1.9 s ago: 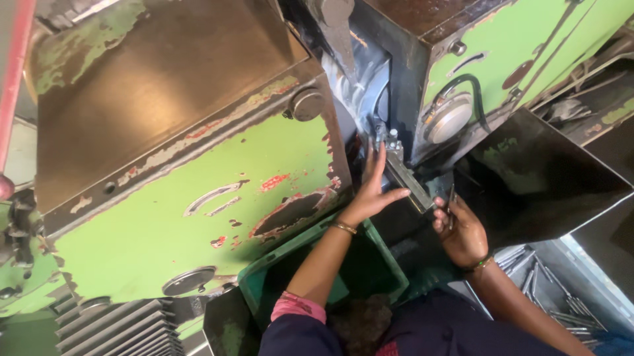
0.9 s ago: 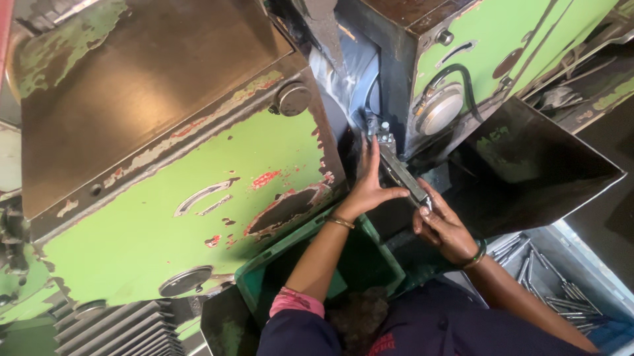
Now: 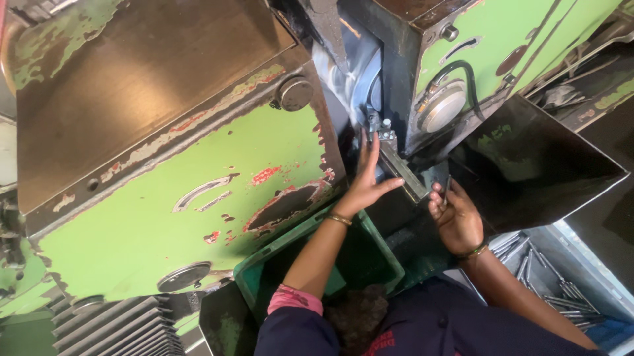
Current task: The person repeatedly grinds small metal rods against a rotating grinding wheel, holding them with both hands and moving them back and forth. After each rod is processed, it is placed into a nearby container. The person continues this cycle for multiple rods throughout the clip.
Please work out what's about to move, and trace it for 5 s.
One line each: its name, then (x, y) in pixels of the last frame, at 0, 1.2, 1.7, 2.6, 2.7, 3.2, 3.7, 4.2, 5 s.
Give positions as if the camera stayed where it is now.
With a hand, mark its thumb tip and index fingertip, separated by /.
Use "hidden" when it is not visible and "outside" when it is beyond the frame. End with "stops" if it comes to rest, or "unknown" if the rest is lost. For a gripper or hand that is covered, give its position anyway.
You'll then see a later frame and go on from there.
small steel rod: (446, 193) (434, 212) (434, 210) hidden hidden hidden hidden hidden hidden
left hand: (403, 184)/(373, 131) (397, 173)/(374, 133) (409, 197)/(372, 132) (395, 168)/(379, 134) (392, 167)/(378, 136) (392, 164)/(370, 127) (385, 164)/(366, 129) (386, 163)/(366, 126) (393, 164)/(369, 125)
right hand: (449, 191)/(443, 175) (438, 192)/(424, 179) (439, 190)/(423, 181) (444, 195)/(430, 179) (453, 197)/(438, 178) (611, 253)/(603, 241) (544, 306)/(541, 275) (536, 311)/(531, 279) (526, 295)/(538, 288)

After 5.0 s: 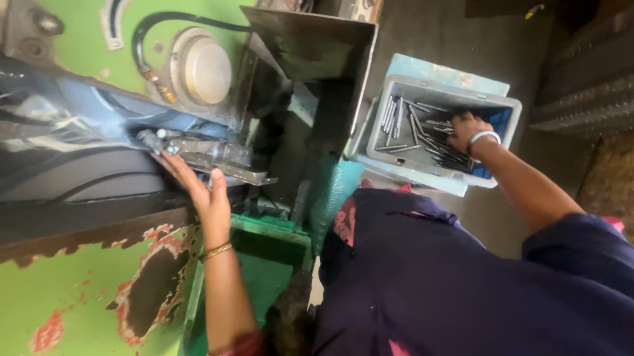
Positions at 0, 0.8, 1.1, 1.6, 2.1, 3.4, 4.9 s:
bunch of steel rods: (456, 131) (452, 122) (447, 140) (403, 143) (284, 164) (284, 168) (297, 150)
left hand: (217, 168)/(161, 151) (220, 165)/(166, 147) (225, 159)/(170, 141) (225, 157)/(167, 144) (254, 173)/(165, 150) (242, 172)/(164, 150) (221, 168)/(168, 150)
right hand: (449, 140)/(456, 125) (441, 107)/(437, 108) (429, 131)/(425, 130) (410, 156)/(387, 149) (271, 170)/(273, 170) (273, 176)/(275, 181) (282, 144)/(275, 139)

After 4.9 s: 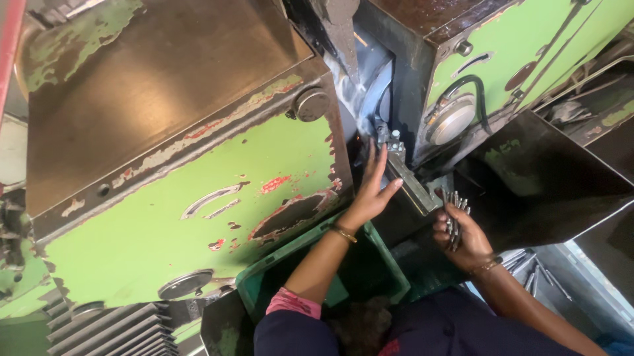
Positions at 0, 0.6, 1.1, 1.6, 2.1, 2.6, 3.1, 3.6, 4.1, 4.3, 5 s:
left hand: (401, 182)/(383, 144) (414, 205)/(380, 145) (415, 212)/(380, 147) (405, 191)/(382, 146) (413, 202)/(380, 144) (401, 180)/(384, 145) (415, 208)/(381, 144) (404, 187)/(384, 145) (415, 203)/(381, 145) (411, 194)/(382, 145) (414, 200)/(383, 144)
right hand: (451, 204)/(441, 197) (436, 221)/(429, 202) (453, 207)/(448, 207) (460, 204)/(451, 198) (438, 219)/(430, 201) (450, 208)/(441, 197) (450, 206)/(444, 203) (443, 215)/(445, 225) (439, 215)/(430, 222) (449, 208)/(440, 215) (450, 209)/(438, 196)

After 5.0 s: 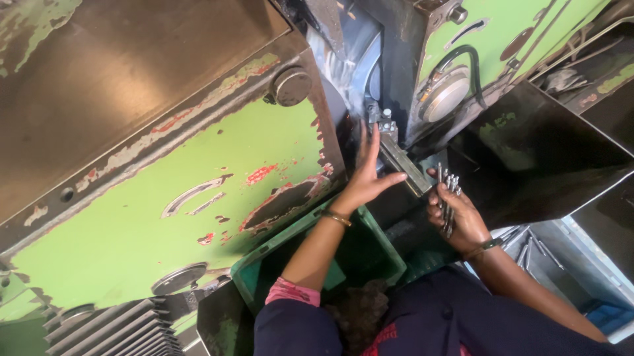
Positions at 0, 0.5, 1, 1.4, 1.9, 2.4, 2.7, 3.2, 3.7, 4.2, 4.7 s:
left hand: (406, 180)/(373, 122) (397, 166)/(374, 124) (410, 188)/(371, 122) (400, 167)/(373, 124) (403, 168)/(372, 124) (404, 164)/(370, 124) (415, 191)/(370, 125) (407, 174)/(372, 125) (415, 200)/(372, 124) (410, 192)/(372, 124) (402, 173)/(374, 123)
right hand: (443, 187)/(431, 174) (445, 185)/(427, 174) (430, 201)/(422, 175) (442, 187)/(429, 178) (441, 188)/(426, 180) (425, 201)/(424, 177) (422, 200)/(421, 187) (423, 197)/(422, 191) (422, 197)/(422, 181) (442, 185)/(435, 175) (442, 188)/(439, 175)

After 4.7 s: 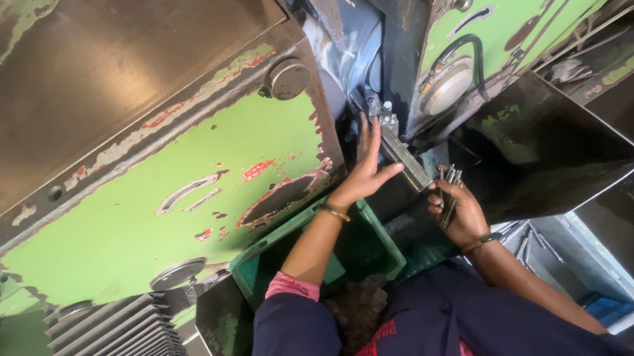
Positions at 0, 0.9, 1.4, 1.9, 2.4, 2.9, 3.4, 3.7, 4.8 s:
bunch of steel rods: (449, 194) (451, 191) (452, 192) (445, 184) (444, 189) (446, 191) (444, 185) (437, 188) (444, 192)
left hand: (402, 168)/(374, 117) (392, 156)/(375, 118) (390, 152)/(374, 117) (387, 150)/(372, 116) (406, 175)/(371, 117) (408, 184)/(369, 117) (392, 156)/(372, 118) (404, 175)/(369, 116) (398, 166)/(370, 118)
right hand: (442, 183)/(440, 169) (445, 182)/(443, 168) (450, 180)/(445, 170) (441, 190)/(432, 163) (438, 182)/(427, 167) (441, 182)/(439, 161) (445, 181)/(436, 174) (432, 195)/(422, 170) (440, 183)/(433, 171)

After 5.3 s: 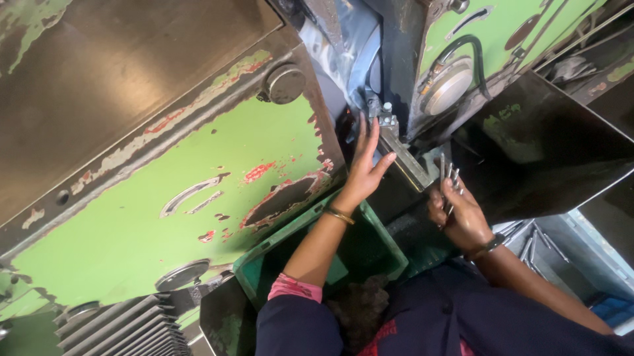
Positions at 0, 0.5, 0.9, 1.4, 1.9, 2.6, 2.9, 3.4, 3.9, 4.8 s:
bunch of steel rods: (449, 187) (441, 191) (445, 192) (447, 194) (443, 187) (445, 190) (446, 193) (450, 200) (435, 185) (447, 190)
left hand: (394, 156)/(374, 118) (412, 182)/(372, 117) (402, 165)/(373, 119) (402, 166)/(374, 118) (396, 156)/(374, 118) (396, 154)/(375, 118) (413, 187)/(371, 118) (400, 164)/(374, 119) (408, 182)/(370, 116) (411, 186)/(371, 119)
right hand: (448, 182)/(436, 164) (436, 191)/(423, 170) (442, 183)/(437, 169) (445, 182)/(439, 173) (444, 193)/(432, 165) (445, 180)/(434, 165) (445, 186)/(442, 167) (454, 174)/(440, 171) (432, 196)/(424, 167) (449, 185)/(457, 161)

